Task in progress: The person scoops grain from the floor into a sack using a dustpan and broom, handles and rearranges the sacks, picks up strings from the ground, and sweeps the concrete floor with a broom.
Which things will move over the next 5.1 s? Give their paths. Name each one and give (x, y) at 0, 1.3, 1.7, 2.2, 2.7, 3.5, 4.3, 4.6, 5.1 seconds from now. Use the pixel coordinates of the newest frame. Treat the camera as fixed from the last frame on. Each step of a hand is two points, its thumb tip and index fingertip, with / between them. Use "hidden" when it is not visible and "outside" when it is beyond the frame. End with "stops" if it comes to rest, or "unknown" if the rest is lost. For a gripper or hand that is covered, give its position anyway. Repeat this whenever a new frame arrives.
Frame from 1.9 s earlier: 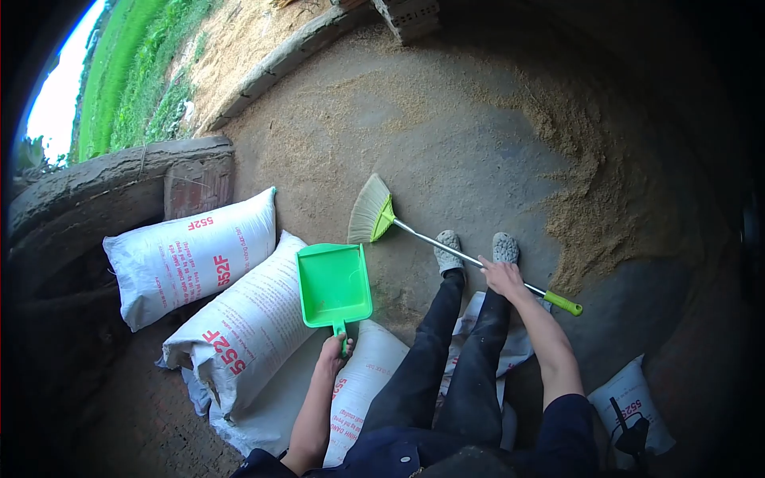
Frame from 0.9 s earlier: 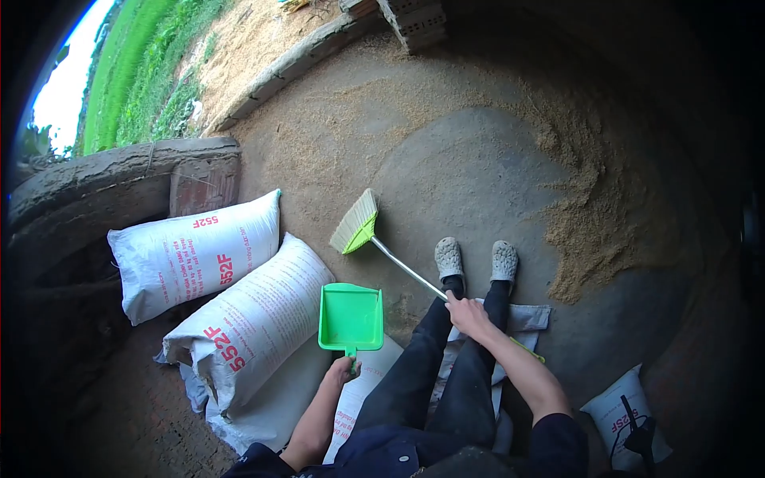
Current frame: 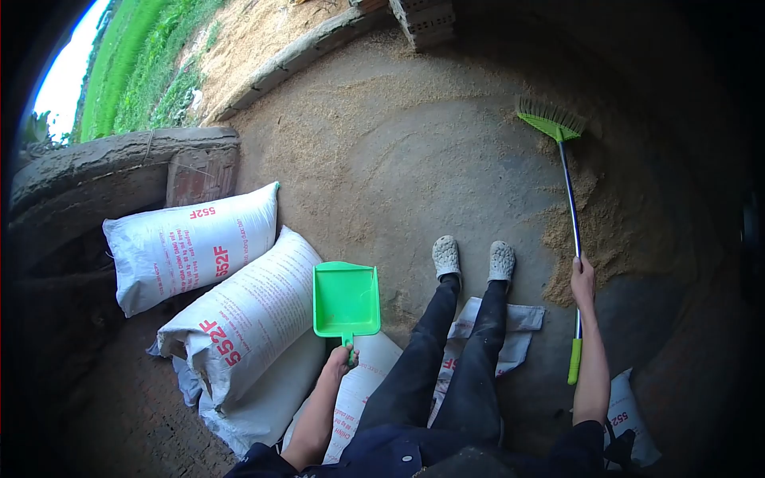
green broom with metal handle: (574, 217) (541, 199) (511, 222) (384, 235) (467, 179) (410, 249) (384, 197) (428, 167) (578, 187)
right hand: (575, 259)/(580, 250) (541, 238)/(543, 234) (536, 292)/(541, 280) (401, 247)/(405, 242) (481, 212)/(485, 204) (447, 291)/(447, 271) (417, 216)/(420, 208) (458, 199)/(461, 191) (579, 217)/(580, 217)

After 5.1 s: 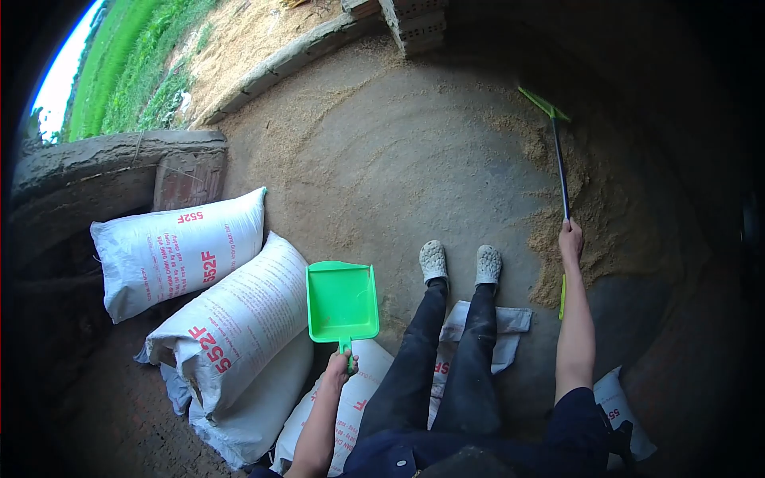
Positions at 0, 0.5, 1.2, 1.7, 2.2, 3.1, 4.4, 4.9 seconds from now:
green plastic dustpan: (343, 304) (340, 306) (321, 304) (343, 282) (362, 276) (369, 253) (342, 150) (338, 134)
green broom with metal handle: (564, 191) (444, 211) (424, 167) (579, 171) (527, 151) (550, 121) (577, 118) (586, 114)
left hand: (349, 349)/(351, 350) (348, 352)/(351, 354) (332, 349)/(335, 350) (350, 334)/(352, 335) (368, 330)/(370, 332) (373, 310)/(375, 312) (325, 206)/(324, 211) (319, 190)/(317, 194)
right hand: (565, 220)/(566, 220) (480, 259)/(484, 248) (453, 196)/(457, 190) (580, 197)/(579, 198) (551, 195)/(552, 190) (564, 154)/(564, 156) (578, 154)/(580, 155) (589, 130)/(586, 137)

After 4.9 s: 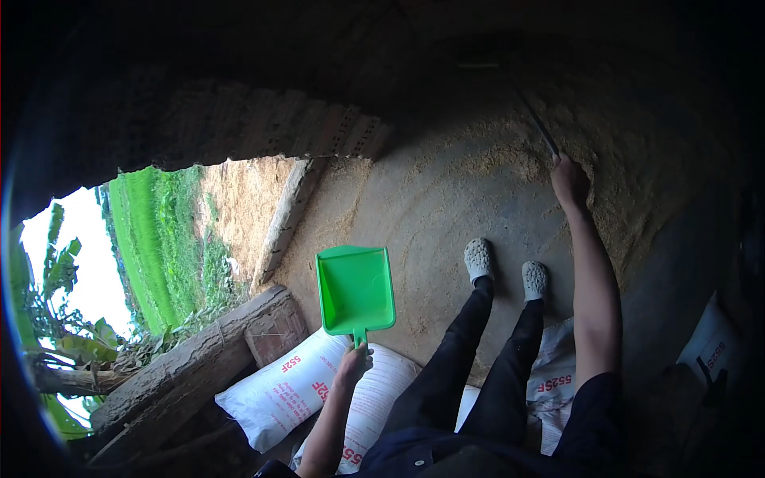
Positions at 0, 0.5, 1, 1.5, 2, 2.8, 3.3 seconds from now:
green plastic dustpan: (356, 292) (365, 290) (362, 279) (371, 278) (388, 276) (379, 276) (380, 270)
green broom with metal handle: (547, 137) (497, 178) (600, 159) (493, 202) (482, 197) (559, 134) (488, 145)
left hand: (364, 343)/(366, 343) (372, 341)/(373, 342) (368, 331)/(370, 331) (377, 332)/(379, 335) (397, 332)/(396, 335) stops
right hand: (558, 157)/(560, 162) (521, 212)/(525, 205) (600, 177)/(599, 180) (513, 248)/(513, 251) (498, 231)/(487, 240) (553, 171)/(546, 180) (487, 159)/(485, 167)

